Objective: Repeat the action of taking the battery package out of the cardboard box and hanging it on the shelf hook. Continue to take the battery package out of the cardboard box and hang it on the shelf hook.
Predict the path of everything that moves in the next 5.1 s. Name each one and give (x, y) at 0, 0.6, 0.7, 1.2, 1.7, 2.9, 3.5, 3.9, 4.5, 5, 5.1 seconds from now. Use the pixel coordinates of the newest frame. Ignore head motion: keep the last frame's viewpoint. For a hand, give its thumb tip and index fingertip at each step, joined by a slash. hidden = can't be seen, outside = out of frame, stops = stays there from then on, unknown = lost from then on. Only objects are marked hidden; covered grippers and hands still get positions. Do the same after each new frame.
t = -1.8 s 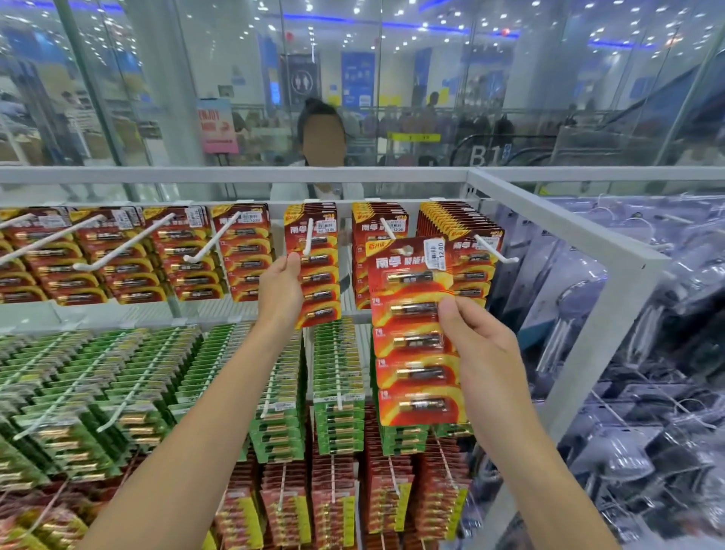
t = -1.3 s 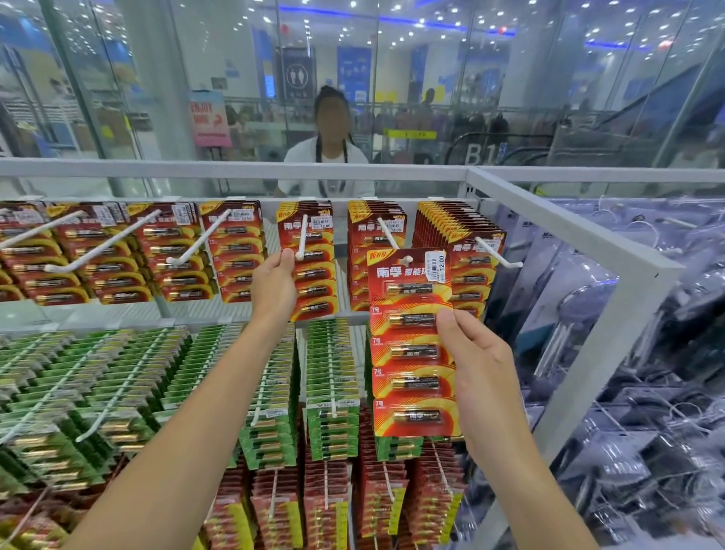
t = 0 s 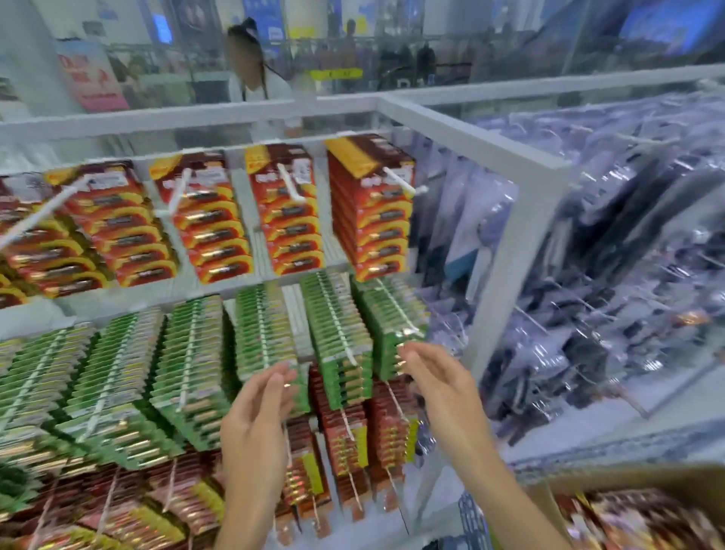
red battery pack: hidden outside outside outside outside (503, 508) (276, 439) (215, 328) (216, 274) (214, 236) (215, 234)
red battery pack: hidden outside outside outside outside (624, 531) (380, 418) (349, 389) (357, 413) (328, 299) (325, 285)
left hand: (283, 378)/(298, 368) (523, 516)/(532, 521) (573, 539)/(585, 546) outside/(558, 542) outside/(556, 531) (509, 485)/(506, 471) (237, 421)/(256, 402) (141, 309)/(188, 300) (158, 245)/(190, 243) (171, 218)/(193, 218) (172, 216)/(194, 217)
right hand: (414, 362)/(407, 352) outside outside outside outside (639, 513)/(611, 501) (397, 394)/(380, 390) (361, 360)/(351, 356) (365, 373)/(348, 377) (350, 262)/(323, 263) (347, 248)/(328, 246)

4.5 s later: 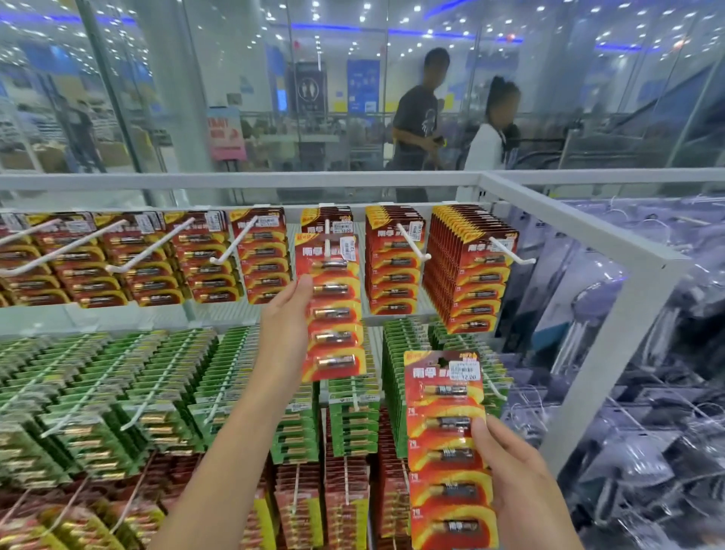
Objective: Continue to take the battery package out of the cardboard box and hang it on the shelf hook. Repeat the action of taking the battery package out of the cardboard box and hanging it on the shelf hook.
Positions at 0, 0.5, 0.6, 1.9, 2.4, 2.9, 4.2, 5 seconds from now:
red battery pack: (331, 306) (328, 274) (329, 272) (330, 265) stops
red battery pack: (450, 454) (439, 343) (435, 331) (394, 267) stops
left hand: (309, 277)/(327, 279) (310, 256)/(325, 259) (310, 255)/(326, 258) (318, 296)/(315, 292) (471, 491)/(482, 490) outside outside outside
right hand: (464, 417)/(446, 417) (466, 315)/(442, 312) (463, 302)/(444, 298) (433, 318)/(428, 313) outside outside outside outside

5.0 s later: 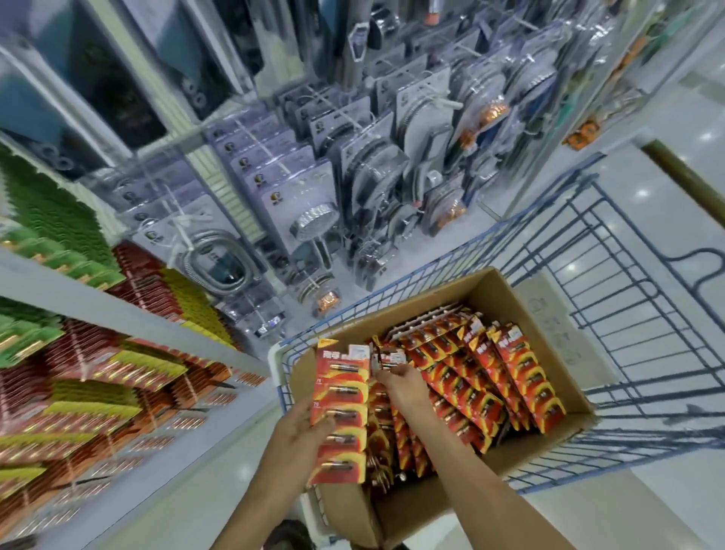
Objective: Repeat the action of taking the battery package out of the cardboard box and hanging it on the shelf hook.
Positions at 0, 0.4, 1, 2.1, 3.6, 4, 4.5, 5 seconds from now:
red battery pack: (340, 414) (281, 425) (177, 415) hidden outside outside outside outside
red battery pack: (406, 397) (398, 393) (324, 390) outside hidden outside outside outside
left hand: (338, 418)/(338, 400) (274, 431)/(273, 417) (156, 432)/(168, 398) unknown
right hand: (374, 368)/(382, 378) (371, 368)/(374, 370) (349, 346)/(336, 351) outside unknown

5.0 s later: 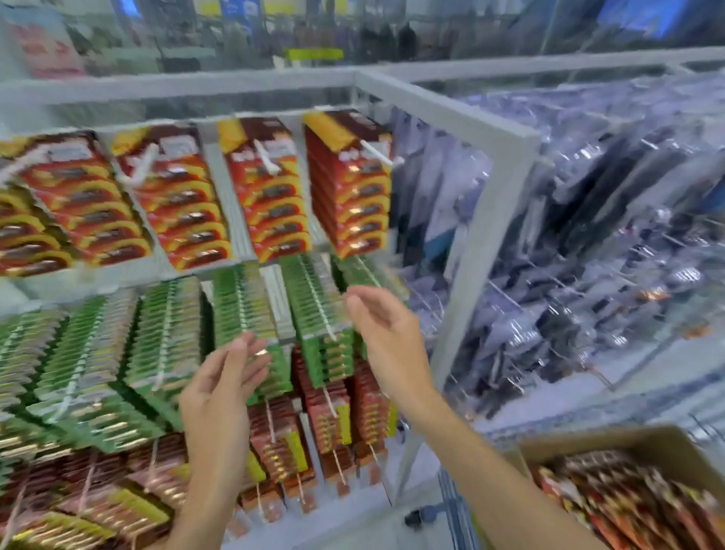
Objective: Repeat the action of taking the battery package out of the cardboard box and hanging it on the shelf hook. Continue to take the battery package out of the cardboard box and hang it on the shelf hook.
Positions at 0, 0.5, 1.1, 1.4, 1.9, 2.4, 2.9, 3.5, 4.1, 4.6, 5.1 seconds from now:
red battery pack: hidden hidden (568, 520) (555, 522) (580, 501) (593, 538) (561, 520) (419, 455) (262, 400) (154, 282) (170, 257)
red battery pack: hidden hidden (681, 538) (681, 538) (681, 538) (657, 540) (676, 535) (516, 454) (368, 369) (370, 318) (387, 289)
left hand: (241, 344)/(254, 336) (498, 452)/(513, 457) (559, 497)/(563, 506) (553, 512)/(542, 511) (579, 492)/(577, 490) (593, 522)/(581, 514) (555, 494)/(545, 489) (393, 432)/(391, 428) (213, 380)/(236, 364) (88, 260)/(143, 253) (123, 231)/(159, 230)
right hand: (350, 300)/(344, 291) (601, 509)/(593, 500) outside outside outside (664, 542)/outside (677, 547)/(664, 545) (550, 535)/(492, 459) (388, 350)/(365, 344) (387, 303)/(366, 298) (420, 273)/(396, 268)

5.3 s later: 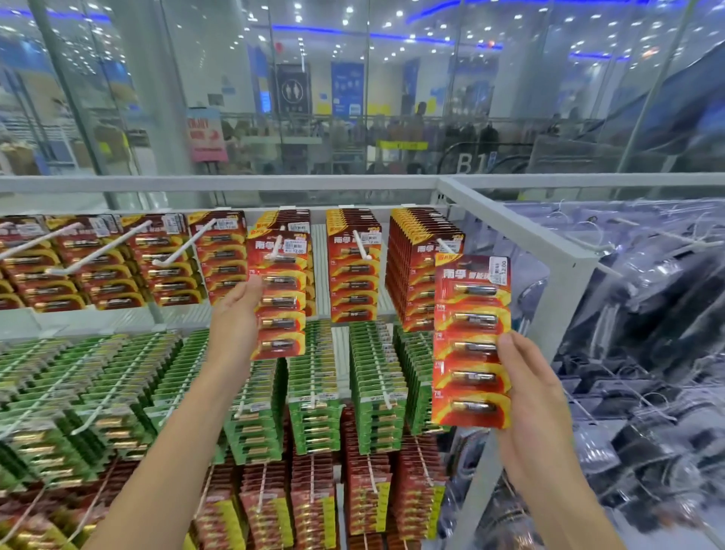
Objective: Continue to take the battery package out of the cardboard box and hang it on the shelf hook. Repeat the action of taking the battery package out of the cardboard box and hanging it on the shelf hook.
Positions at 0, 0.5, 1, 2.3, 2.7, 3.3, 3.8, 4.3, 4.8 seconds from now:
red battery pack: (279, 295) (286, 284) (286, 279) hidden hidden hidden hidden hidden (294, 274)
red battery pack: (471, 340) (457, 321) (435, 292) hidden hidden hidden hidden hidden (435, 286)
left hand: (258, 274)/(277, 279) (263, 269)/(284, 272) (267, 272)/(274, 274) outside outside outside outside outside outside/(498, 537)
right hand: (500, 338)/(481, 331) (483, 315)/(471, 312) (458, 291)/(449, 297) outside outside outside outside outside outside

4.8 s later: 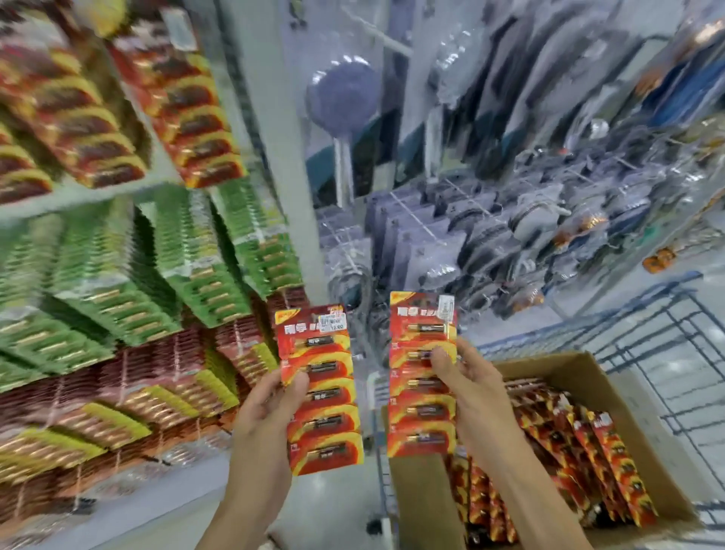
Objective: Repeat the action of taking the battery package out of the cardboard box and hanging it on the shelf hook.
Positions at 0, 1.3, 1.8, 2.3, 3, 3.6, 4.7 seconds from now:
red battery pack: (319, 389) outside outside outside outside outside outside
red battery pack: (423, 374) outside outside outside outside outside outside
left hand: (294, 377)/(296, 363) outside outside outside outside outside (54, 324)/(77, 311)
right hand: (422, 351)/(411, 340) outside outside outside outside outside (257, 315)/(254, 314)

